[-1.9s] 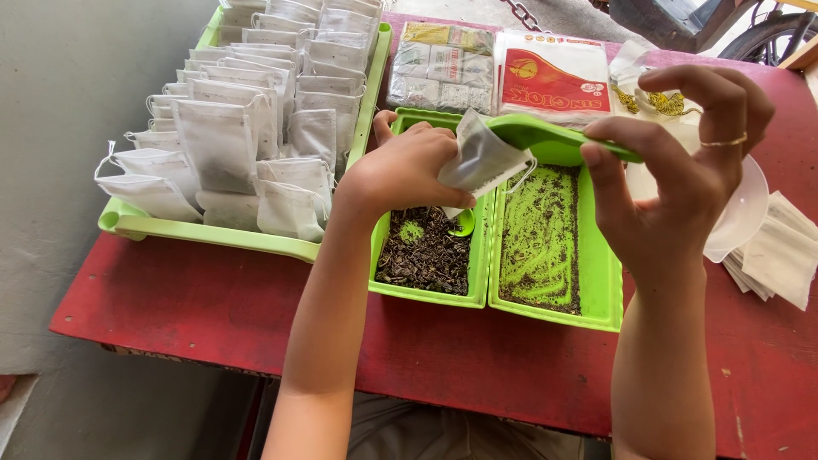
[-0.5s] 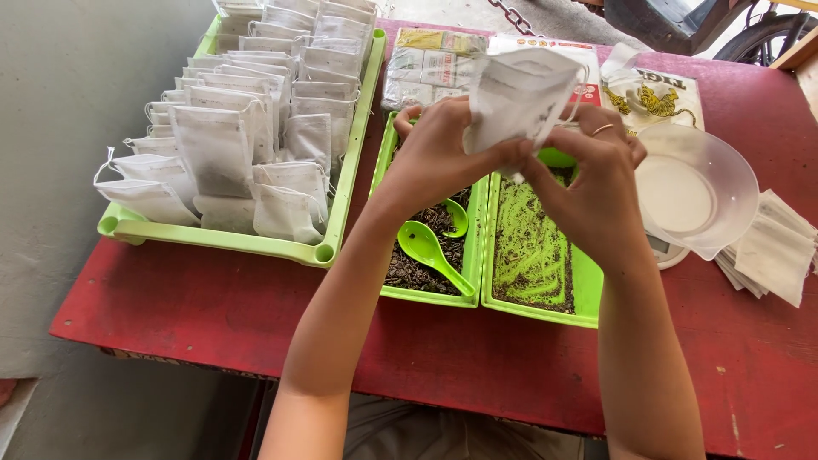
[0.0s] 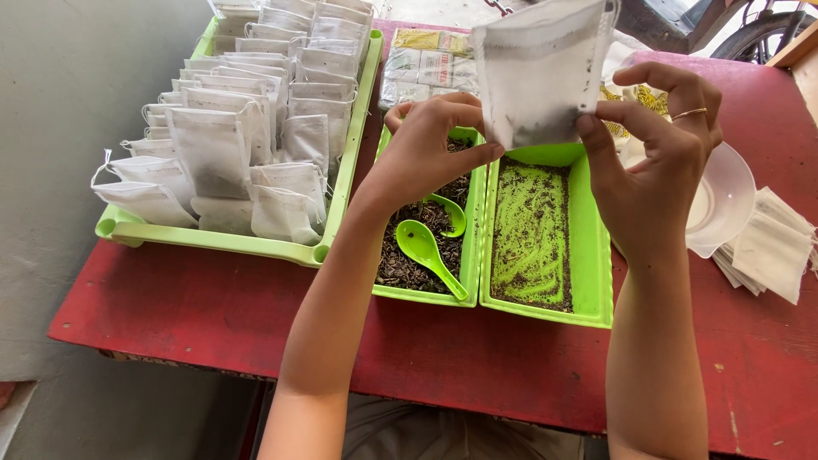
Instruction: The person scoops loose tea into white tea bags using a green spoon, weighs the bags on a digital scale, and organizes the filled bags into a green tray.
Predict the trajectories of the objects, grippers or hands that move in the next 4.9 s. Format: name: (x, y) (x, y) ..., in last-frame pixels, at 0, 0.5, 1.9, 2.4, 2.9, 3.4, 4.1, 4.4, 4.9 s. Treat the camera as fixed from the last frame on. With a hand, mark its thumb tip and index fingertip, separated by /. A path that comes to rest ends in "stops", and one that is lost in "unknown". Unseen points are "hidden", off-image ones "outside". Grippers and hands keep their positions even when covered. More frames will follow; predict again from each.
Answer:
white drawstring tea bag: (542, 72) (540, 75) (545, 140) (525, 155) (526, 148) (532, 155) (515, 156) (518, 152) (479, 123)
left hand: (509, 151)/(498, 159) (512, 154)/(508, 147) (525, 159)/(514, 138) (518, 120)/(518, 115) (542, 153)/(520, 91) (528, 141)/(526, 122) (513, 132)/(513, 133) (536, 209)/(544, 116) (468, 169)/(468, 141)
right hand: (579, 112)/(588, 115) (573, 113)/(583, 117) (566, 127)/(568, 109) (553, 159)/(545, 107) (547, 133)/(564, 125) (543, 137)/(564, 132) (542, 138)/(559, 135) (547, 142)/(571, 135) (520, 159)/(537, 145)

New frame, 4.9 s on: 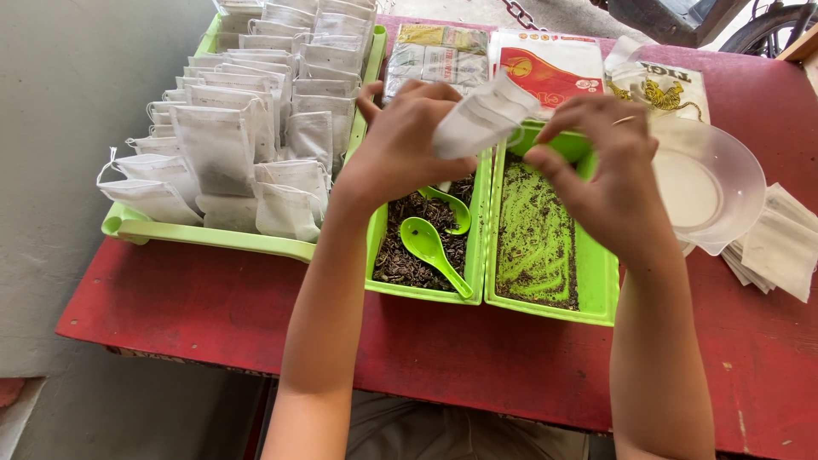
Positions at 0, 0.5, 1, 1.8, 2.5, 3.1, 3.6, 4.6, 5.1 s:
green plastic spoon: (431, 250) (428, 248) (429, 218) (434, 237) (520, 187) (563, 130) (531, 112) (447, 242) (479, 204)
white drawstring tea bag: (483, 118) (457, 101) (461, 103) (460, 110) (440, 128) (464, 167) (454, 157) (418, 133) (417, 135)
left hand: (472, 165)/(472, 137) (449, 146)/(427, 121) (446, 145)/(429, 119) (448, 149)/(429, 123) (428, 167)/(415, 150) (447, 210)/(432, 194) (458, 205)/(437, 190) (413, 175)/(389, 174) (414, 176)/(386, 174)
right hand: (525, 154)/(542, 140) (448, 286)/(469, 263) (445, 208)/(461, 201) (448, 230)/(453, 227) (553, 163)/(560, 166) (631, 113)/(632, 112) (588, 124)/(587, 113) (459, 236)/(467, 235) (511, 181)/(520, 184)

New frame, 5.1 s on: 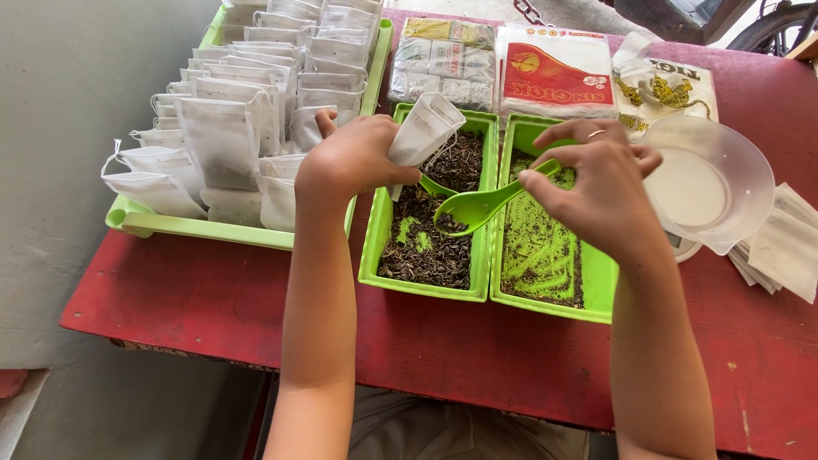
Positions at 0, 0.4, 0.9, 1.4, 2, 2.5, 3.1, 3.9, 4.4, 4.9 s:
green plastic spoon: (488, 202) (554, 132) (544, 117) (498, 176) (445, 240) stops
white drawstring tea bag: (424, 132) (436, 142) (464, 158) (442, 100) (491, 116) (534, 133) (548, 120) (549, 125) (543, 127) (550, 124)
left hand: (421, 173)/(393, 171) (425, 183)/(411, 175) (469, 205)/(450, 188) (454, 141)/(444, 141) (490, 161)/(477, 137) (521, 198)/(505, 152) (538, 183)/(523, 164) (544, 184)/(540, 158) (546, 182)/(538, 166) (541, 161)/(538, 141)
right hand: (519, 179)/(528, 182) (614, 122)/(616, 125) (592, 121)/(596, 112) (528, 161)/(544, 158) (511, 173)/(519, 169) (551, 132)/(556, 134) (534, 149)/(537, 143) (532, 154)/(538, 143) (525, 156)/(542, 134) (561, 134)/(567, 106)

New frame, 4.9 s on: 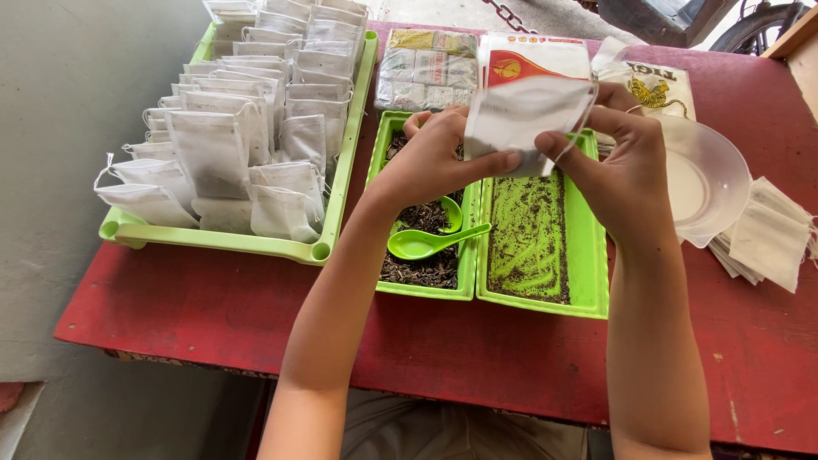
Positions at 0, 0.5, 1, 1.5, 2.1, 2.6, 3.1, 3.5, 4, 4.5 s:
white drawstring tea bag: (527, 125) (531, 122) (562, 102) (704, 127) (690, 152) (690, 152) (695, 158) (710, 141) (527, 57) (223, 144)
left hand: (518, 160)/(517, 143) (508, 126)/(496, 134) (528, 101)/(524, 102) (670, 101)/(668, 115) (624, 97)/(629, 84) (679, 114)/(660, 108) (693, 133)/(681, 128) (679, 124)/(672, 125) (494, 44)/(489, 44) (177, 139)/(170, 135)
right hand: (535, 134)/(541, 108) (554, 129)/(552, 114) (583, 115)/(586, 111) (737, 138)/(748, 134) (773, 171)/(766, 162) (771, 149)/(745, 150) (732, 161)/(739, 152) (749, 147)/(760, 145) (567, 62)/(573, 59) (264, 139)/(269, 130)

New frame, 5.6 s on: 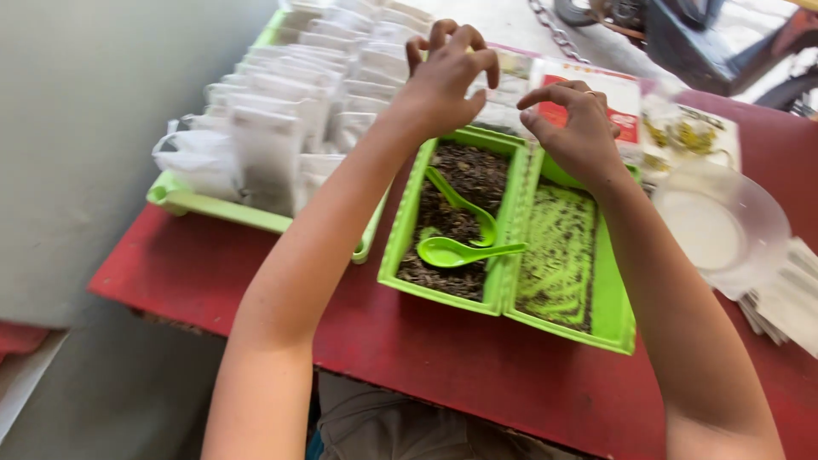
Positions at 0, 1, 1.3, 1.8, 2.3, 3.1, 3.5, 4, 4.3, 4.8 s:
white drawstring tea bag: (792, 302) (796, 297) (790, 296) outside (659, 172) (557, 164) (553, 179) (553, 189) stops
left hand: (477, 96)/(490, 90) (766, 309)/(758, 304) (752, 312)/(750, 308) (817, 249)/outside (599, 147)/(595, 136) (546, 151)/(535, 149) (541, 168)/(533, 167) (558, 174)/(536, 167) (547, 167)/(534, 170) (545, 170)/(540, 174)
right hand: (523, 117)/(518, 106) (795, 301)/(802, 279) (789, 299)/(799, 292) outside (640, 147)/(670, 149) (589, 166)/(586, 142) (564, 167)/(573, 156) (574, 172)/(577, 164) (578, 179)/(584, 157) (576, 174)/(588, 173)

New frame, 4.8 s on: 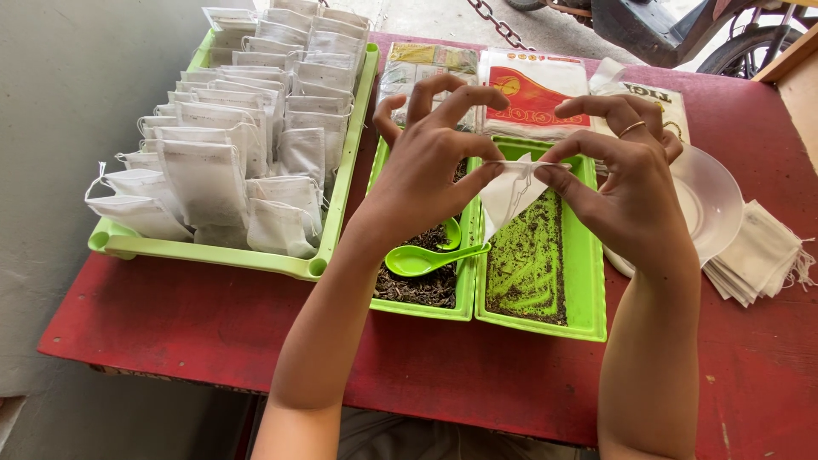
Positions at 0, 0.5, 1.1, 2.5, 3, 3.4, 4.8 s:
green plastic spoon: (431, 258) (431, 258) (431, 258) (430, 196) (410, 197) (410, 202) (454, 262)
white drawstring tea bag: (510, 190) (522, 177) (512, 156) (442, 105) (440, 104) (444, 109) (449, 116)
left hand: (502, 171)/(497, 176) (522, 223)/(524, 200) (495, 196)/(510, 167) (428, 132)/(415, 119) (424, 131)/(413, 115) (422, 142)/(416, 120) (424, 150)/(420, 123)
right hand: (533, 171)/(544, 169) (557, 158)/(566, 154) (555, 150)/(559, 131) (438, 198)/(446, 207) (424, 204)/(426, 212) (427, 225)/(421, 220) (470, 270)/(469, 263)

